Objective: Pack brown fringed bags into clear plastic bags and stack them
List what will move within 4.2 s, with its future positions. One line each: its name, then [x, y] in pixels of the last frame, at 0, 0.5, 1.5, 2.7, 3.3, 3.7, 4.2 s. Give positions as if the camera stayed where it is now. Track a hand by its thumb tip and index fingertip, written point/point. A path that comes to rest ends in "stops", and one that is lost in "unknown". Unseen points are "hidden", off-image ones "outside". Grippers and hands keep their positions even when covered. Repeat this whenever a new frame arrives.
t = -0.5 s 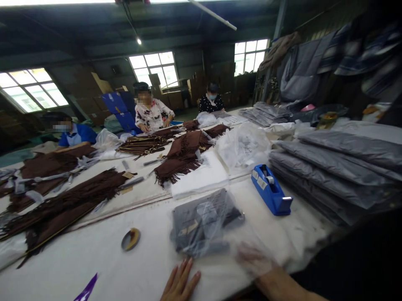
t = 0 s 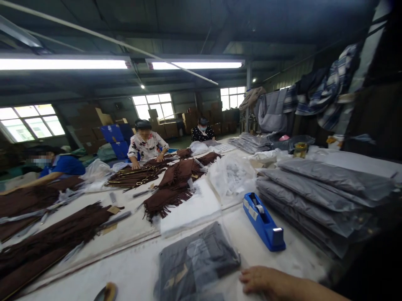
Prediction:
brown bag packed in clear plastic: [198, 263] [198, 268] [201, 297] [196, 290] [197, 289] [197, 300] [195, 300]
strip of clear tape: hidden hidden hidden [274, 223] [276, 226] [280, 250] [197, 264]
right hand: outside/[242, 290] [259, 300]/[244, 288] [250, 286]/[250, 285] [278, 222]/[274, 224] [278, 225]/[281, 213] [277, 246]/[284, 227] [211, 282]/[196, 254]

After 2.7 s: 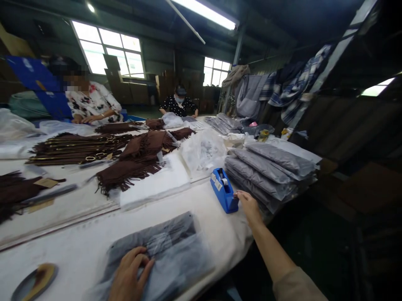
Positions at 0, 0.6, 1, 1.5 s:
brown bag packed in clear plastic: [157, 258] [159, 256] [158, 266] [155, 266]
strip of clear tape: [234, 195] [236, 197] [236, 215] [160, 235]
right hand: [239, 194]/[234, 196] [238, 197]/[242, 187] [234, 212]/[242, 197] [173, 248]/[159, 227]

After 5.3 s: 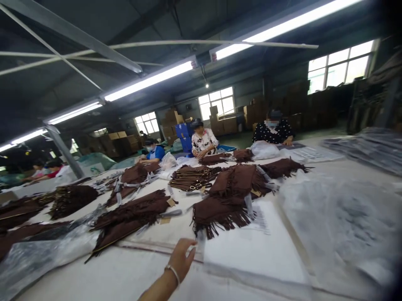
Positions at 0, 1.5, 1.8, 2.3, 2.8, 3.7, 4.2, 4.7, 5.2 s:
brown fringed bag with tag: [220, 209] [194, 201] outside [270, 293] [221, 234] [237, 250] outside outside outside
left hand: [196, 247]/[199, 244] [178, 194]/[179, 184] outside/[178, 279] outside outside [174, 246]/[179, 240] outside outside outside

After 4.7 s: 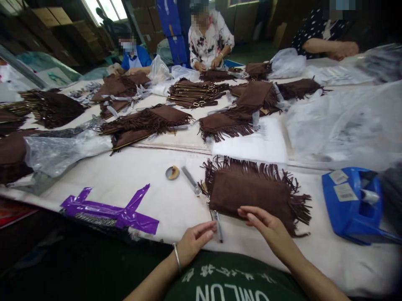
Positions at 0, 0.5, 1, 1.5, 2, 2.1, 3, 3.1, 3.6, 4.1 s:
brown fringed bag with tag: [252, 194] [255, 197] [256, 198] [260, 206] [260, 207] [258, 203] [257, 200] [258, 201] [266, 203] [258, 201]
left hand: [213, 234]/[216, 223] [199, 201]/[201, 195] [192, 209]/[193, 202] [224, 221]/[228, 230] [201, 221]/[197, 221] [197, 217]/[194, 217] [193, 210]/[188, 212] [195, 214]/[190, 217] [226, 229]/[225, 234] [220, 229]/[218, 229]
right hand: [248, 218]/[241, 211] [221, 217]/[217, 199] [220, 204]/[216, 191] [220, 223]/[218, 202] [214, 220]/[210, 219] [209, 219]/[202, 216] unknown

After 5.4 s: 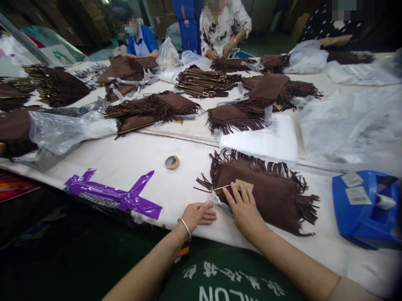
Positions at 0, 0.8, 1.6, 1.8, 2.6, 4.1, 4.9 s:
left hand: [209, 200]/[212, 208] [207, 171]/[216, 167] [276, 228]/[300, 212] [281, 227]/[306, 220] [288, 227]/[315, 230] [227, 169]/[228, 173] [247, 154]/[253, 166]
right hand: [237, 206]/[224, 189] [251, 222]/[229, 203] [327, 252]/[305, 242] [330, 244]/[308, 237] [389, 279]/[358, 257] [341, 211]/[319, 199] [279, 162]/[271, 167]

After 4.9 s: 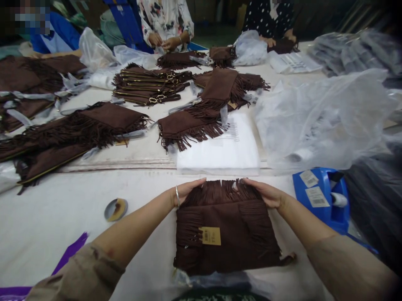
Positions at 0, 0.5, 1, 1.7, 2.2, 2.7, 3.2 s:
empty clear plastic bag: hidden hidden hidden [219, 151] [228, 151] [231, 145] [239, 149]
left hand: [206, 181]/[216, 193] [226, 247]/[235, 220] [209, 281]/[219, 269] [112, 214]/[113, 217] [210, 175]/[216, 169] [214, 157]/[210, 159] [215, 152]/[212, 158]
right hand: [243, 181]/[235, 190] [240, 218]/[228, 207] [275, 241]/[257, 225] [258, 196]/[250, 186] [277, 191]/[266, 185] [284, 188]/[271, 184] [240, 159]/[232, 166]

